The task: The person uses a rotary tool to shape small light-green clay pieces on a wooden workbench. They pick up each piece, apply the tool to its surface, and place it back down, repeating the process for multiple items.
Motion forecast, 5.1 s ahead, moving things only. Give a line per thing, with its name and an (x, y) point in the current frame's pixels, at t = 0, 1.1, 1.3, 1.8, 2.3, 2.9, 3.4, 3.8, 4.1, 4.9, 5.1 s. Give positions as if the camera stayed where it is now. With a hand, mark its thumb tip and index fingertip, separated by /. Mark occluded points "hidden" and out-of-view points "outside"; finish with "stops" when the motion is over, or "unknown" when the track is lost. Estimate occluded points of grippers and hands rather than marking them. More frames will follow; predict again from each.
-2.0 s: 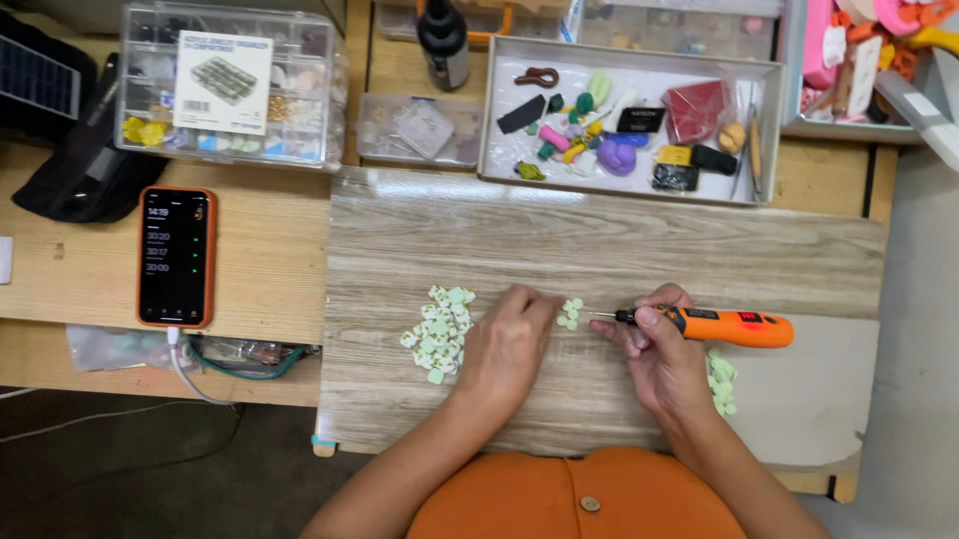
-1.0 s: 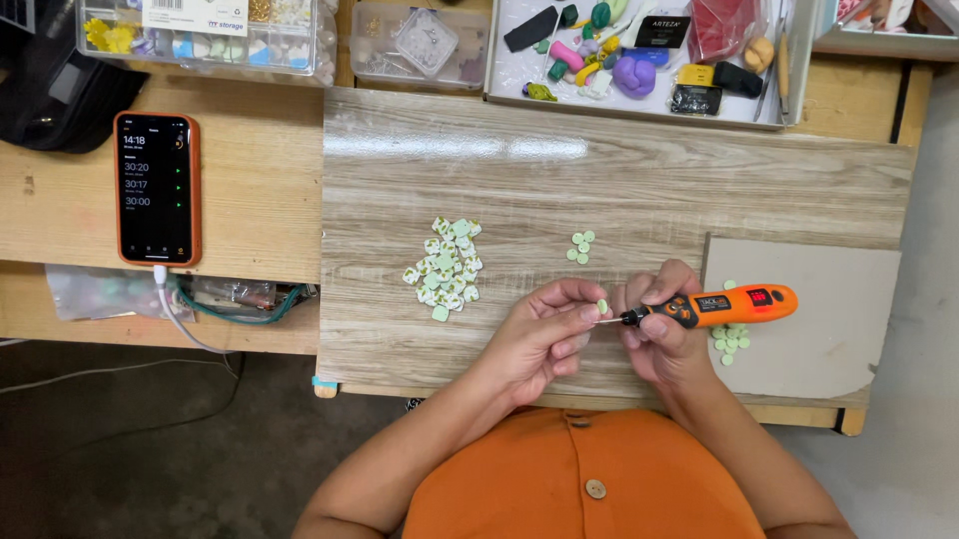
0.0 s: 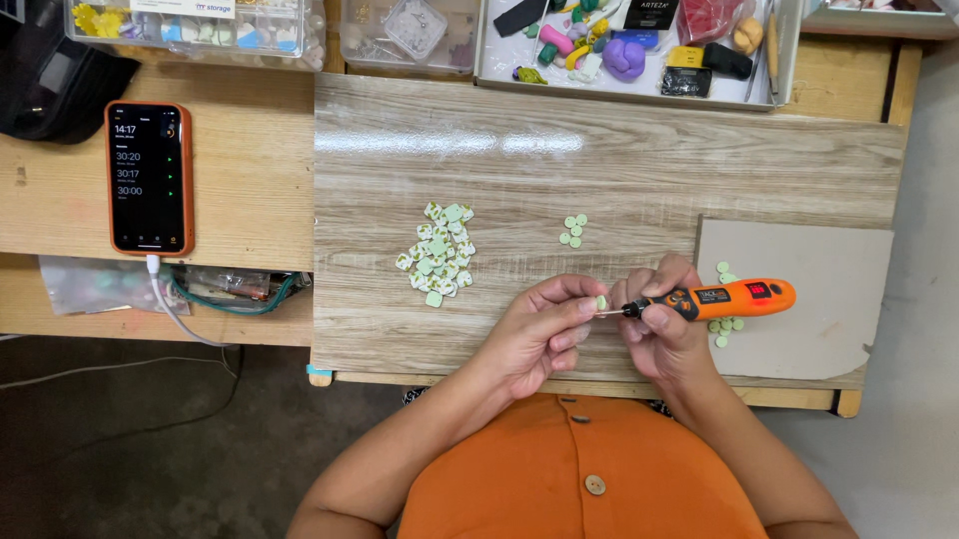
right hand: (645, 313)/(657, 295) (649, 302)/(659, 287) (647, 297)/(657, 282) (669, 332)/(671, 304) (670, 322)/(671, 299) (654, 314)/(664, 295) (652, 309)/(662, 293) (657, 302)/(663, 288) (652, 308)/(660, 293) (655, 304)/(661, 290) (658, 302)/(663, 288)

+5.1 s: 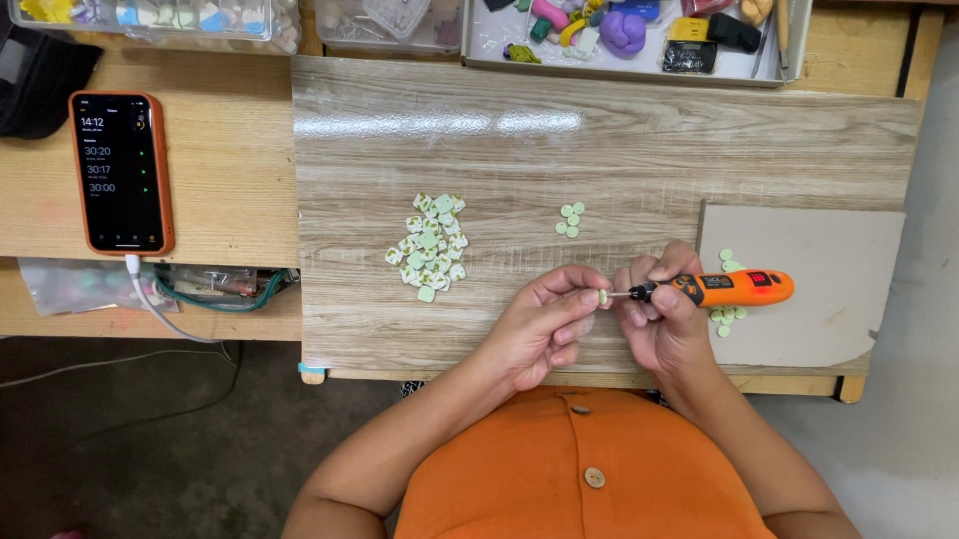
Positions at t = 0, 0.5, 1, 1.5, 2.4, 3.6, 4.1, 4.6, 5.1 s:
orange rotary tool: (712, 289) (711, 289) (714, 287) (745, 298) (731, 297) (720, 295) stops
right hand: (658, 295)/(663, 279) (655, 293)/(659, 277) (654, 291)/(662, 277) (693, 312)/(697, 292) (679, 330)/(681, 299) (660, 304)/(667, 284) (658, 300)/(666, 281) (655, 305)/(661, 288) (654, 307)/(661, 290)

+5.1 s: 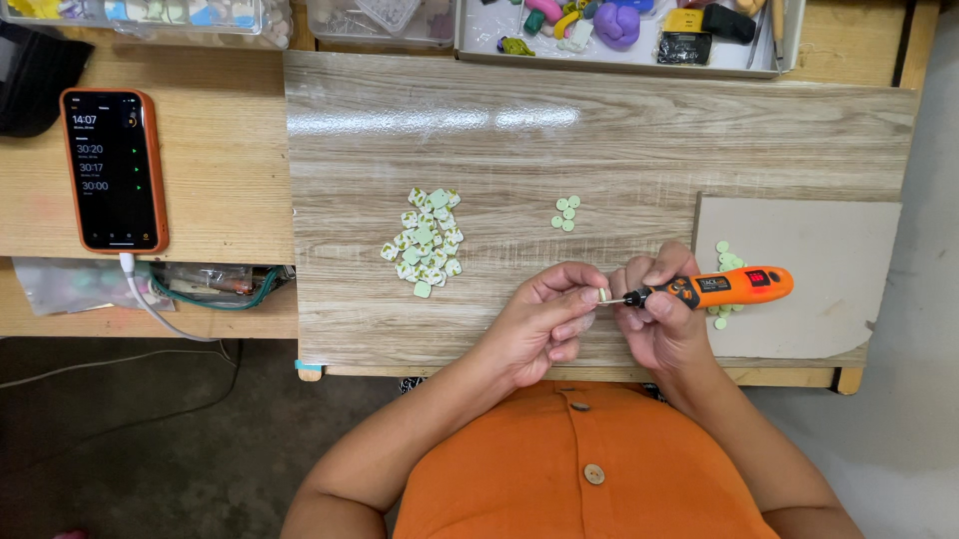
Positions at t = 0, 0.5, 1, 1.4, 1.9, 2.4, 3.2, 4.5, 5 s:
orange rotary tool: (709, 289) (778, 295) (877, 316) (875, 314) (892, 308) (845, 300) (835, 295) (834, 281) (704, 232)
small light-green clay disc: (602, 295) (641, 293) (727, 293) (777, 317) (763, 304) (785, 310) (778, 307) hidden hidden
left hand: (594, 297)/(601, 283) (637, 291)/(641, 269) (714, 290)/(715, 275) (768, 312)/(749, 294) (750, 297)/(727, 285) (773, 304)/(745, 293) (765, 302)/(734, 292) (663, 269)/(664, 258) (548, 234)/(548, 219)
right hand: (649, 300)/(657, 284) (729, 295)/(726, 276) (822, 311)/(820, 295) (824, 326)/(818, 310) (846, 309)/(835, 294) (822, 314)/(797, 302) (808, 304)/(790, 297) (776, 268)/(772, 259) (644, 228)/(646, 221)

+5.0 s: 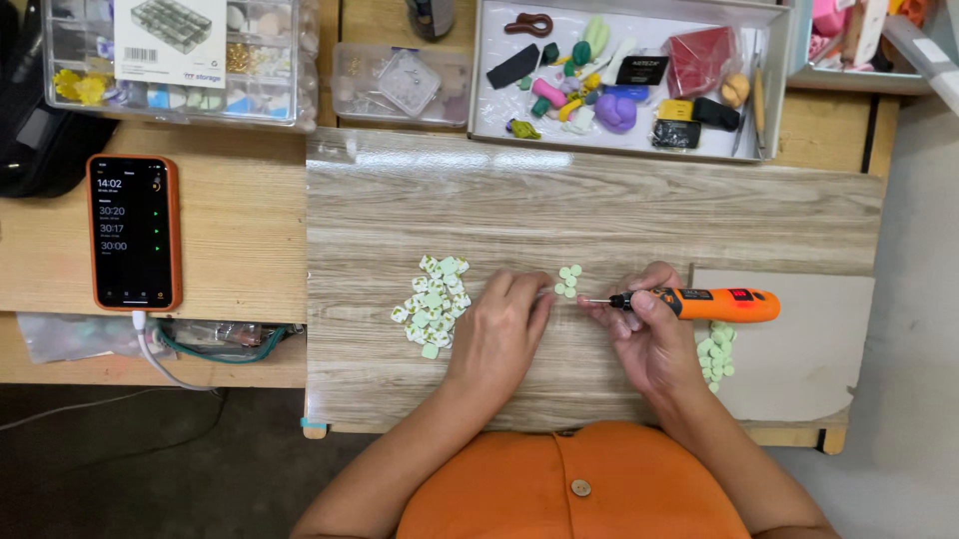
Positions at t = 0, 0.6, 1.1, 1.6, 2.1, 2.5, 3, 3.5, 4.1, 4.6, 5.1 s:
orange rotary tool: (695, 304) (700, 296) (714, 327) (709, 349) (709, 351) (710, 355) (707, 349) (708, 348) (706, 346) (727, 352) (722, 357)
small light-green clay disc: (560, 289) (576, 311) (590, 332) (604, 368) (609, 377) (607, 369) (606, 368) (606, 366) (607, 365) (606, 361) (613, 360)
left hand: (549, 300)/(549, 285) (559, 305)/(555, 300) (583, 339)/(581, 320) (597, 374)/(596, 352) (604, 378)/(604, 359) (597, 368)/(604, 349) (597, 368)/(602, 350) (598, 365)/(603, 347) (600, 365)/(604, 349) (598, 358)/(602, 338) (607, 369)/(609, 350)
right hand: (640, 297)/(641, 290) (647, 292)/(646, 283) (681, 349)/(663, 326) (658, 364)/(654, 346) (667, 360)/(659, 346) (660, 361)/(657, 347) (662, 354)/(658, 343) (660, 355)/(658, 345) (660, 350)/(655, 341) (691, 348)/(680, 341) (697, 376)/(682, 358)

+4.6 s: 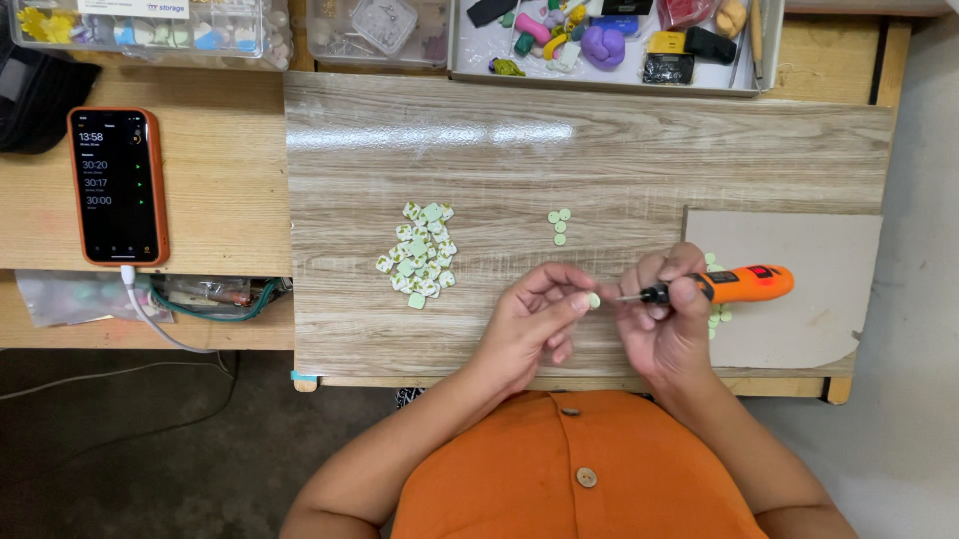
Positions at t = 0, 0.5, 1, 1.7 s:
orange rotary tool: (719, 286) (713, 289) (700, 290) (698, 283)
right hand: (681, 282)/(671, 279) (686, 310)/(672, 294) (655, 299)/(652, 291) (653, 292)/(647, 284)

